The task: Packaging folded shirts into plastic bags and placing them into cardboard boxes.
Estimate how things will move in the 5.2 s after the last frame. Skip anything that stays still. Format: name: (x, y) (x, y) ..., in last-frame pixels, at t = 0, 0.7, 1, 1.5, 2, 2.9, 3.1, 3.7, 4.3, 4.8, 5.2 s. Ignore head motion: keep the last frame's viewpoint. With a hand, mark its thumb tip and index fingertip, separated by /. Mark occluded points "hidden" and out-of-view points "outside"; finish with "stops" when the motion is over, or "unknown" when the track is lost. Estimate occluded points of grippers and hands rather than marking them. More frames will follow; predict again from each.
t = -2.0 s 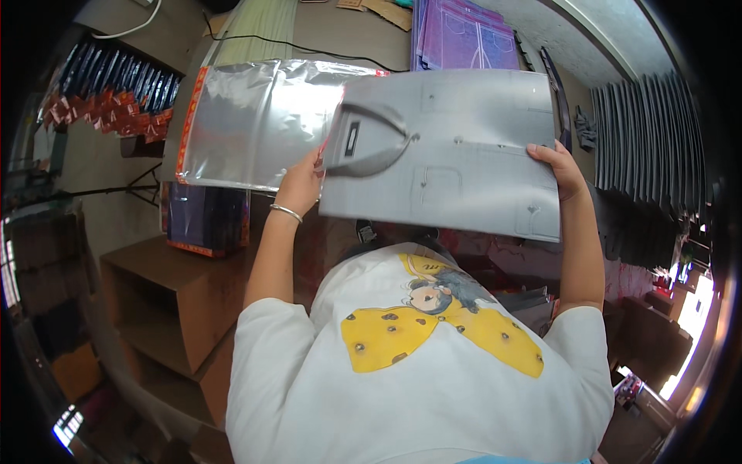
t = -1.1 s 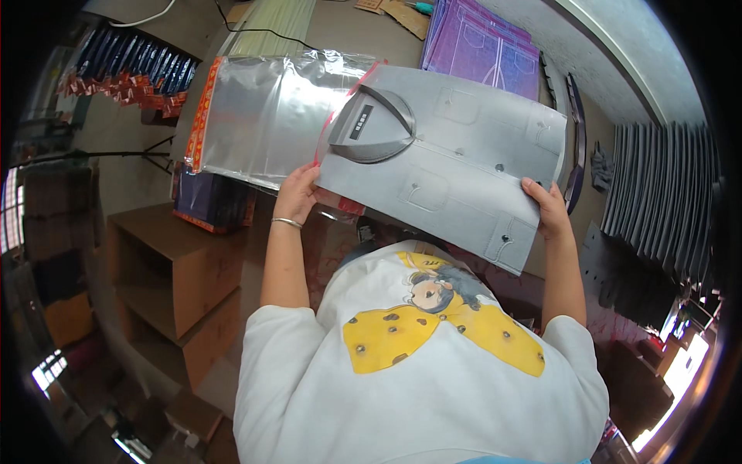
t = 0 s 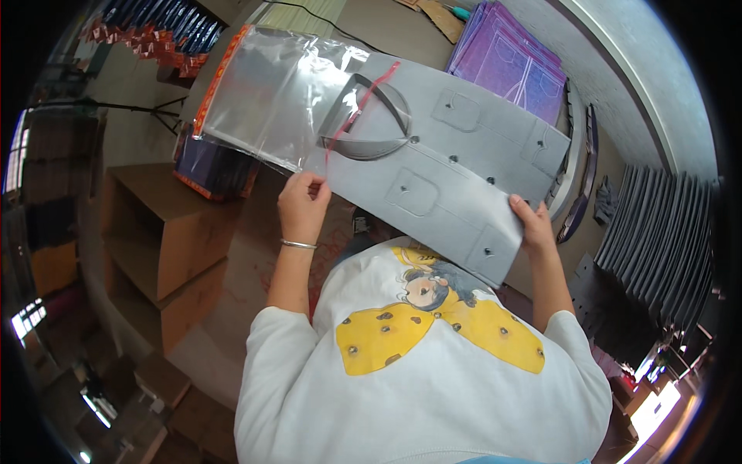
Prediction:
gray folded paper shirt: (441, 162) (434, 169) (435, 166) (415, 160) (396, 145) (294, 97) (329, 110) (307, 110) stops
clear plastic bag with orange header: (284, 102) (300, 103) (300, 104) (330, 119) (331, 114) (291, 98) (327, 110) (307, 105) (298, 98) (309, 118) (307, 119)
purple folded paper pants: (516, 67) (516, 67) (516, 67) (516, 67) (516, 67) (516, 67) (516, 67) (500, 122) (426, 173) (292, 104) (292, 104)
left hand: (326, 185)/(322, 183) (364, 140)/(364, 131) (366, 142)/(366, 136) (394, 160)/(413, 133) (402, 157)/(424, 128) (482, 223)/(507, 197) (390, 154)/(382, 107) (356, 143)/(347, 145) (362, 133)/(353, 132) (366, 164)/(358, 160) (366, 175)/(360, 159)
right hand: (513, 197)/(510, 187) (489, 207)/(488, 194) (491, 202)/(488, 192) (480, 198)/(478, 187) (459, 184)/(456, 177) (382, 122)/(368, 106) (392, 136)/(375, 123) (536, 175)/(531, 171) (487, 192)/(480, 195) (401, 129)/(403, 113) (398, 164)/(395, 161)

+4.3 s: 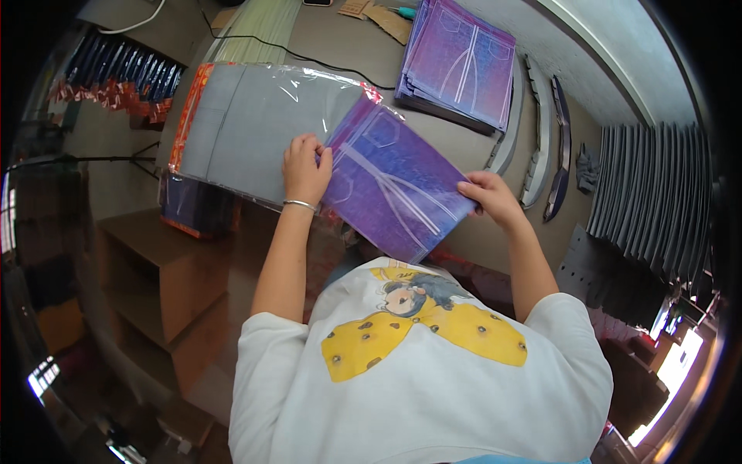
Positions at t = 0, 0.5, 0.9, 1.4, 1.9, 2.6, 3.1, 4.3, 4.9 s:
gray folded paper shirt: (255, 128) (255, 128) (255, 128) (255, 128) (261, 149) (254, 149) (552, 201) (498, 391) (482, 358)
clear plastic bag with orange header: (261, 128) (274, 145) (273, 147) (271, 143) (266, 146) (260, 146) (530, 168) (490, 374) (476, 344)
purple folded paper pants: (394, 180) (256, 135) (256, 135) (256, 135) (248, 137) (242, 135) hidden (479, 378) (464, 343)
stack of bagged shirts: hidden hidden hidden hidden hidden hidden (525, 380) (525, 380) (459, 369)
clear plastic bag with orange header: hidden hidden hidden hidden hidden hidden (280, 139) (411, 279) hidden
left hand: (327, 151)/(319, 152) (336, 180)/(328, 178) (340, 190)/(331, 176) (334, 221)/(321, 210) (298, 231)/(291, 241) (265, 224)/(255, 208) (297, 137)/(286, 113) (454, 360)/(471, 336) (489, 323)/(476, 315)
right hand: (460, 186)/(455, 191) (365, 140)/(364, 124) (369, 175)/(366, 172) (459, 188)/(457, 178) (365, 146)/(358, 132) (353, 155)/(336, 126) (525, 247)/(522, 241) (490, 386)/(494, 389) (462, 385)/(456, 368)

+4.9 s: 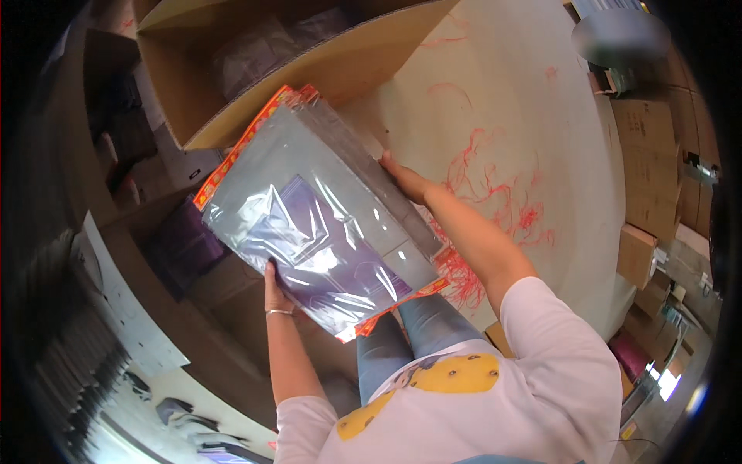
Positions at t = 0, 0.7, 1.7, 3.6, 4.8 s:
gray folded paper shirt: (304, 220) (299, 245) (310, 235) hidden hidden
clear plastic bag with orange header: (304, 220) (299, 245) (312, 234) hidden hidden
purple folded paper pants: (319, 255) (302, 275) (333, 265) hidden hidden
stack of bagged shirts: (359, 197) (345, 213) (364, 201) (283, 296) (273, 307)
left hand: (265, 263)/(281, 252) (254, 267)/(271, 254) (318, 223)/(297, 209) (308, 283)/(210, 274) (265, 284)/(249, 257)
right hand: (381, 154)/(369, 167) (359, 189)/(365, 182) (368, 282)/(396, 166) (335, 263)/(329, 238) (310, 287)/(300, 255)

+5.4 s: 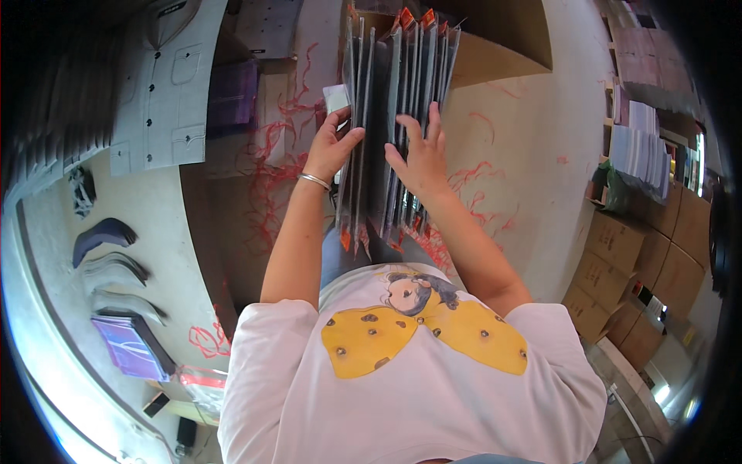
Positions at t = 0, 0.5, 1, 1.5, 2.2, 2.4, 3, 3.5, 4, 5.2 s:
stack of bagged shirts: (408, 128) (404, 117) (403, 111) (428, 132) (569, 188) (549, 176) (165, 344) (154, 279) (105, 327) outside
left hand: (362, 132)/(351, 109) (357, 130)/(349, 110) (360, 129)/(342, 106) (357, 134)/(337, 105) (420, 141)/(397, 121) (469, 143)/(463, 139) (163, 393)/(146, 379) (167, 352)/(160, 348) (157, 363)/(151, 355) outside
right hand: (384, 149)/(401, 122) (385, 157)/(402, 115) (382, 144)/(404, 113) (448, 140)/(455, 136) (594, 234)/(597, 226) (588, 224)/(589, 216) (170, 336)/(53, 247) (140, 228)/(120, 200) (123, 294)/(87, 256) outside

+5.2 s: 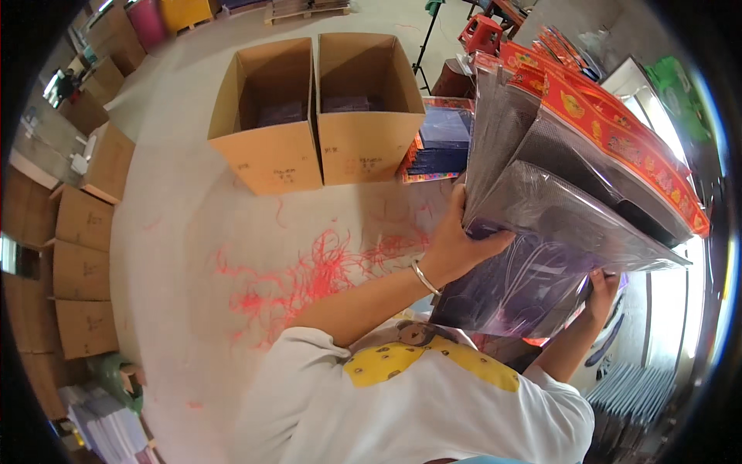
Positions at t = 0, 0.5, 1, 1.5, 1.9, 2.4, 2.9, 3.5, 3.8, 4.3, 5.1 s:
stack of bagged shirts: (556, 197) (438, 49) (367, 41) (353, 115) (354, 140) (354, 151) (350, 142) (363, 109) hidden hidden hidden
left hand: (508, 238)/(480, 189) (409, 30)/(390, 26) (366, 5)/(358, 3) (366, 90)/(357, 94) (362, 118)/(357, 123) (359, 137)/(356, 134) (343, 123)/(331, 128) (362, 106)/(361, 110) (428, 122)/(431, 120) (473, 251)/(477, 254) (469, 385)/(472, 376)
right hand: (595, 269)/(607, 245) (483, 72)/(488, 69) (384, 53)/(382, 62) (363, 127)/(354, 129) (350, 154)/(350, 157) (349, 160)/(350, 166) (369, 144)/(378, 132) (405, 129)/(400, 134) (388, 313)/(385, 316) (406, 366)/(399, 366) (403, 410)/(392, 414)

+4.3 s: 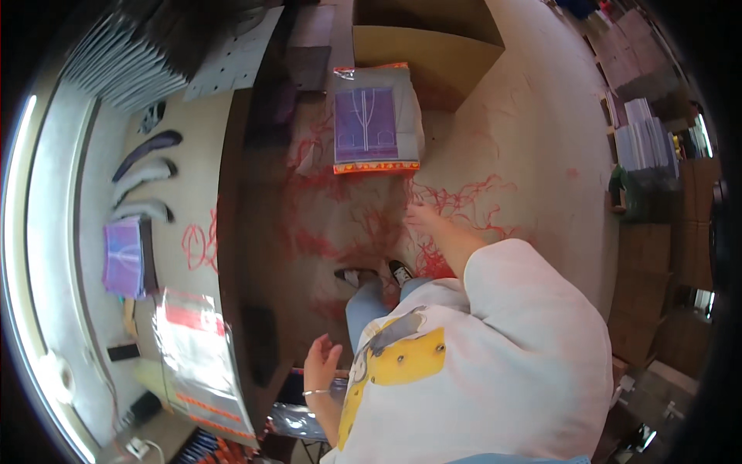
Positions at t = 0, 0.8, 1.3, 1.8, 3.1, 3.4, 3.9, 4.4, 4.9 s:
gray folded paper shirt: (374, 116) (373, 114) (374, 113) (359, 81) hidden hidden hidden hidden hidden
clear plastic bag with orange header: (374, 116) (373, 114) (374, 113) (359, 81) hidden hidden hidden hidden hidden
purple folded paper pants: (365, 123) (362, 133) (369, 129) (363, 103) hidden hidden hidden hidden hidden
gray folded paper shirt: (232, 58) (232, 58) (232, 58) (232, 58) (196, 188) (209, 177) (198, 186) (229, 223) (212, 237)
left hand: (339, 348)/(327, 337) (327, 150)/(317, 158) (349, 131)/(338, 130) (331, 126)/(322, 129) (172, 241)/(179, 233) (207, 291)/(207, 303) (209, 321)/(212, 324) (210, 328)/(211, 327) (229, 335)/(230, 337)
right hand: (406, 207)/(409, 205) (407, 144)/(417, 140) (415, 135)/(422, 134) (328, 73)/(327, 77) (192, 157)/(192, 150) (198, 144)/(199, 141) (179, 136)/(177, 137) (165, 186)/(169, 193) (161, 197)/(166, 198)

